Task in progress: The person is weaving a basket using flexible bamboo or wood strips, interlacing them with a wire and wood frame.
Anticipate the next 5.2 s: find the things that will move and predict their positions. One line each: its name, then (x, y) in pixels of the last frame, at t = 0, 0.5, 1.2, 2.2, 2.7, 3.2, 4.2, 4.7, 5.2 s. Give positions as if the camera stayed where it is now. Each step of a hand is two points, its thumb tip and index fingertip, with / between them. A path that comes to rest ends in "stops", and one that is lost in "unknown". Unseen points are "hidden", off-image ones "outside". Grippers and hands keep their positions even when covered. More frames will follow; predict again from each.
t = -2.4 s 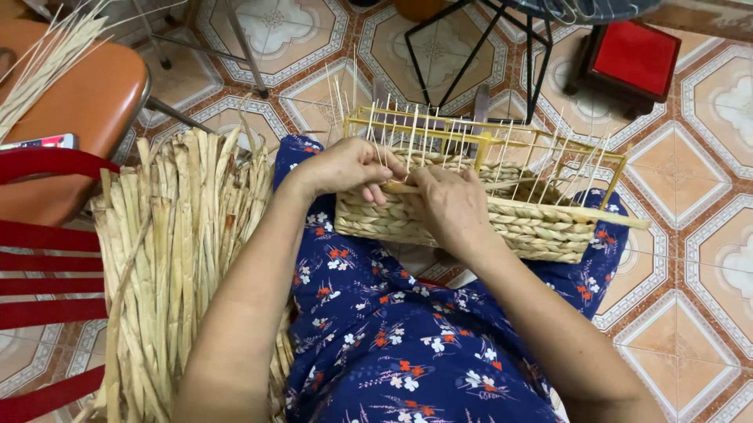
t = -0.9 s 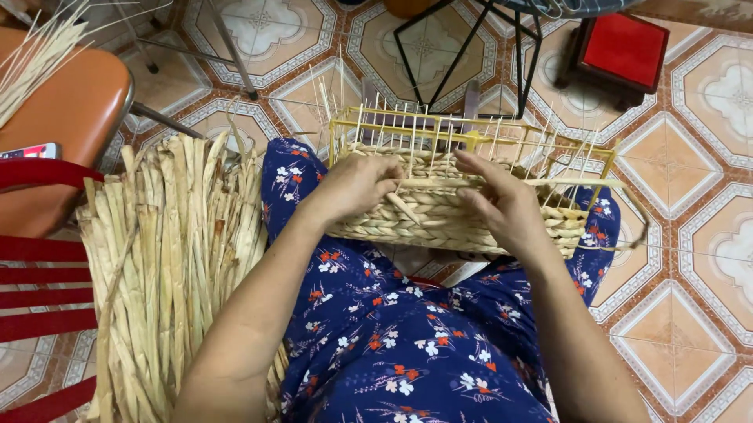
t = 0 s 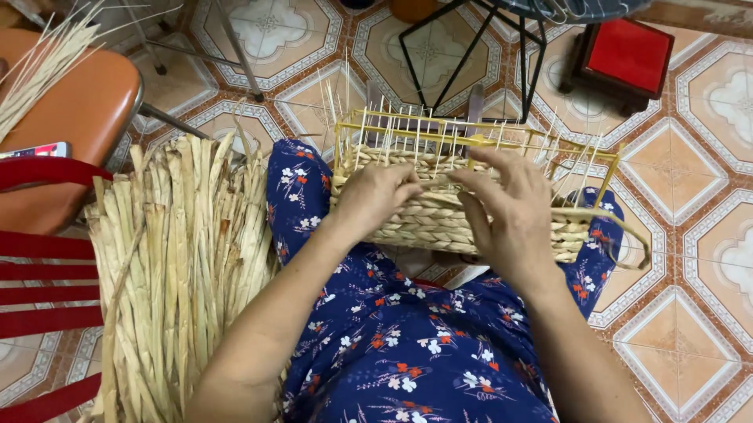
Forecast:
long dried fiber strip: (565, 211) (539, 252) (485, 226) (540, 140) (536, 217) (553, 221) (547, 249) (516, 214) (511, 211)
short dried fiber strip: (445, 180) (427, 133) (462, 194) (457, 225) (472, 246) (466, 207) (473, 202) (480, 216) (480, 216)
left hand: (418, 190)/(411, 189) (395, 180)/(400, 180) (399, 166)/(398, 158) (412, 180)/(414, 181) (433, 181)/(438, 185) (433, 199)/(439, 162) (442, 178)/(448, 177) (247, 237)/(249, 225) (277, 305)/(256, 294)
right hand: (463, 194)/(456, 183) (442, 199)/(418, 194) (469, 208)/(475, 197) (454, 195)/(441, 193) (486, 210)/(499, 184) (470, 239)/(456, 226) (477, 204)/(490, 200) (539, 200)/(541, 199) (523, 206)/(523, 206)

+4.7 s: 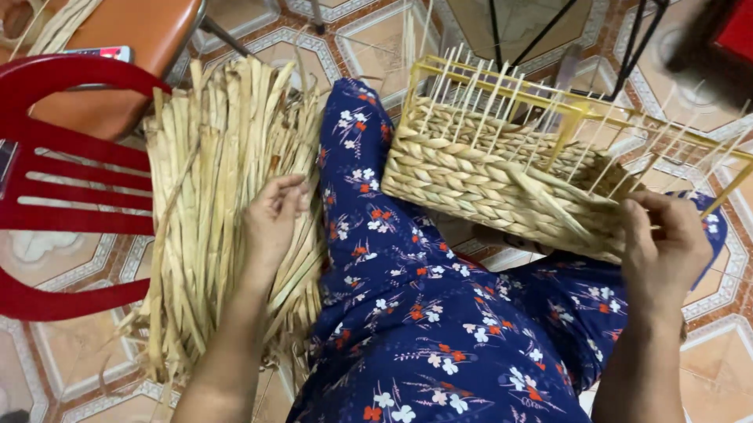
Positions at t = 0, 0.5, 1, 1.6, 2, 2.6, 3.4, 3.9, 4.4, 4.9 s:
long dried fiber strip: (594, 217) (591, 213) (590, 220) (609, 250) (609, 250) (616, 258) (603, 261) (673, 254) (646, 262) (613, 248)
long flat dried fiber strip: hidden hidden (248, 209) (509, 220) outside (659, 264) (666, 231) (708, 148) (534, 55) (602, 54)
left hand: (303, 192)/(306, 180) (318, 264)/(300, 249) (251, 220)/(258, 214) (385, 263)/(394, 253) (335, 196)/(341, 180) (525, 180)/(523, 168) (527, 164)/(517, 157) (532, 187)/(524, 180) (535, 166)/(527, 165) (531, 172)/(530, 173)
right hand: (625, 206)/(627, 205) (606, 210)/(605, 209) (587, 215)/(587, 213) (674, 202)/(652, 196) outside (564, 194)/(568, 183) (537, 214)/(555, 205) (582, 180)/(599, 169) (572, 166)/(576, 139) (562, 173)/(559, 164)

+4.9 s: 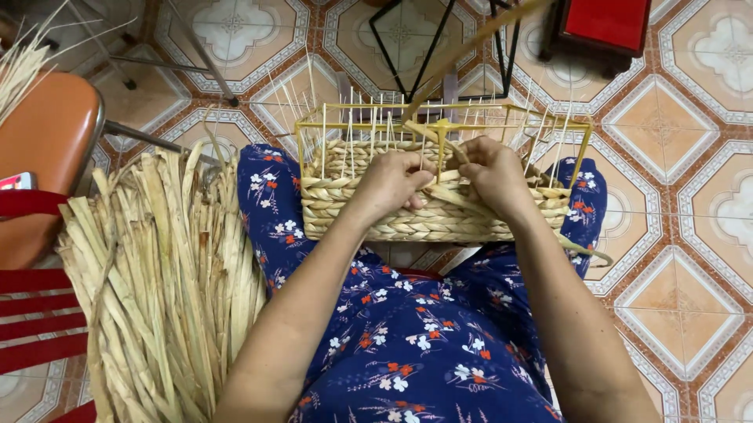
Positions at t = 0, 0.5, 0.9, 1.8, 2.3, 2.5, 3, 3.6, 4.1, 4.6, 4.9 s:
long dried fiber strip: (518, 223) (498, 223) (512, 224) (582, 177) (554, 151) (530, 123) (572, 174) (585, 154) (486, 301) (537, 250) (529, 251)
long flat dried fiber strip: (453, 59) (492, 188) (532, 189) (582, 192) (534, 218) (517, 241) (519, 236) (609, 180) (572, 147) (556, 183) (547, 184)
left hand: (430, 175)/(432, 175) (430, 174)/(428, 178) (413, 162)/(413, 148) (449, 199)/(461, 181) (437, 183)/(442, 179) (438, 178)/(441, 177) (459, 179)/(470, 174) (478, 192)/(480, 187) (464, 181)/(463, 175) (458, 188)/(464, 176) (455, 186)/(461, 183)
right hand: (460, 167)/(456, 160) (517, 167)/(504, 172) (582, 216)/(573, 200) (480, 188)/(483, 176) (475, 175)/(459, 163) (477, 199)/(469, 203) (503, 201)/(512, 184) (515, 195)/(508, 187) (503, 231)/(495, 222) (505, 172)/(495, 153) (498, 187)/(482, 170)

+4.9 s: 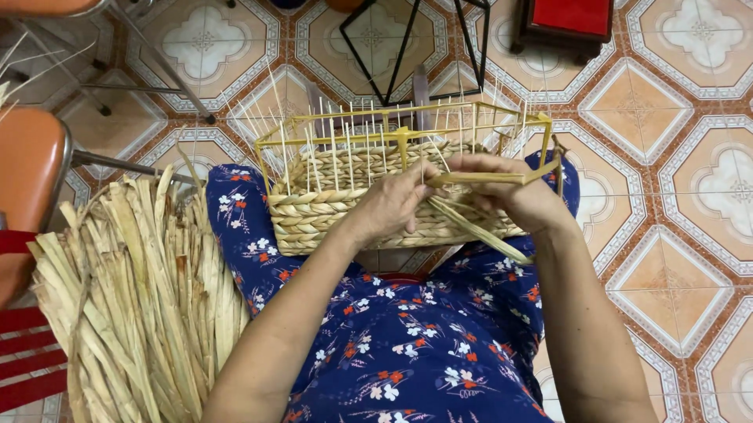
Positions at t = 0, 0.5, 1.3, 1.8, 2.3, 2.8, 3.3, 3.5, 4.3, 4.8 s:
long dried fiber strip: (506, 247) (502, 253) (503, 250) (501, 201) (531, 179) (508, 146) (572, 201) (586, 215) (517, 202) (503, 214)
long flat dried fiber strip: (518, 179) (520, 139) (545, 192) (489, 191) (489, 207) (499, 228) (494, 232) (495, 233) (531, 184) (566, 162)
left hand: (429, 188)/(435, 185) (441, 188)/(440, 189) (442, 182)/(445, 182) (459, 201)/(461, 174) (447, 187)/(448, 180) (455, 176)/(455, 176) (446, 184)/(453, 178) (451, 178)/(451, 158) (480, 195)/(474, 191) (453, 175)/(460, 175)
right hand: (472, 185)/(455, 170) (523, 174)/(512, 137) (534, 189)/(514, 196) (490, 205)/(483, 191) (486, 184)/(471, 170) (494, 186)/(484, 171) (522, 189)/(515, 186) (516, 203)/(495, 209) (530, 184)/(530, 175) (495, 194)/(481, 189)

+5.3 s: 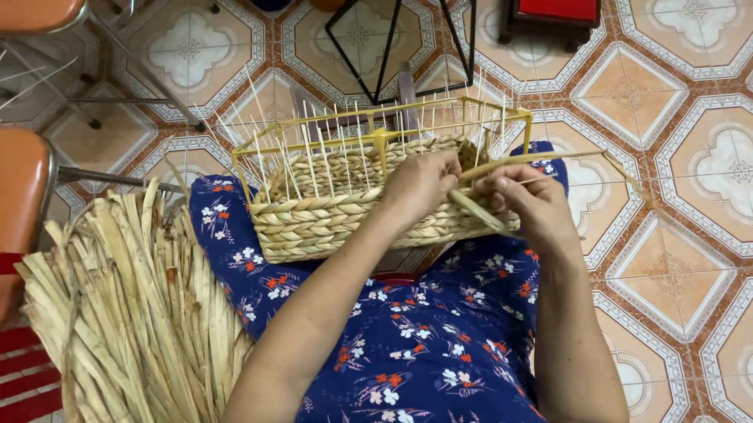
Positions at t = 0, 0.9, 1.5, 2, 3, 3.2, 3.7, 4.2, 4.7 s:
long dried fiber strip: (488, 216) (522, 197) (543, 160) (534, 90) (525, 194) (522, 192) (516, 211) (525, 215) (529, 197)
long flat dried fiber strip: (541, 155) (511, 186) (503, 199) (496, 211) (574, 201) (533, 141) (526, 97) (558, 184) (567, 182)
left hand: (455, 180)/(454, 183) (471, 189)/(471, 186) (461, 180)/(462, 179) (466, 181)/(463, 183) (490, 199)/(479, 134) (483, 181)/(472, 175) (478, 175)/(476, 173) (489, 178)/(489, 178) (493, 193)/(489, 154)
right hand: (499, 183)/(488, 178) (534, 203)/(529, 190) (505, 195)/(486, 189) (537, 183)/(548, 118) (533, 191)/(531, 176) (547, 186)/(523, 171) (520, 198)/(506, 163) (532, 181)/(534, 178) (535, 201)/(536, 193)

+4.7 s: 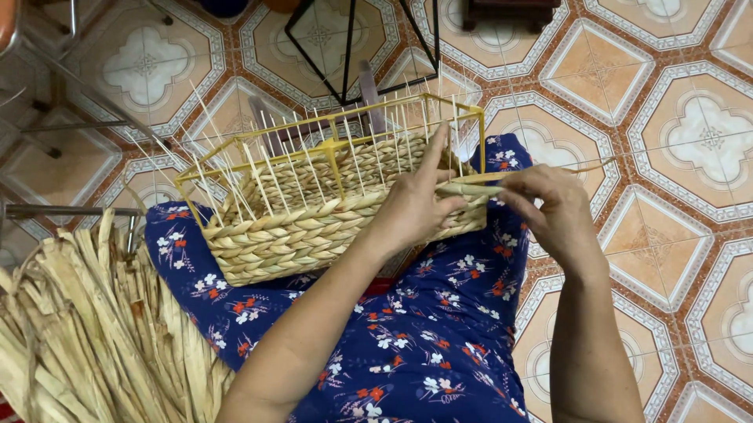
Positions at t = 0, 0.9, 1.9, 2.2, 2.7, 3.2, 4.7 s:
woven basket with yellow wire frame: (339, 193) (335, 200) (335, 198) (340, 195) (335, 199) (341, 201) (331, 213)
long dried fiber strip: (494, 192) (554, 144) (504, 189) (499, 190) (493, 191) (487, 192) (513, 197)
long flat dried fiber strip: (529, 173) (530, 213) (510, 165) (478, 150) (520, 116) (493, 93) (502, 156)
left hand: (459, 190)/(451, 152) (453, 175)/(452, 178) (475, 190)/(461, 145) (481, 184)/(468, 181) (470, 174)/(457, 162) (472, 177)/(471, 174) (120, 345)/(109, 342)
right hand: (501, 194)/(501, 186) (502, 171)/(493, 141) (501, 171)/(508, 161) (479, 151)/(481, 139) (476, 166)/(471, 155) (482, 152)/(471, 146) (538, 198)/(533, 185)

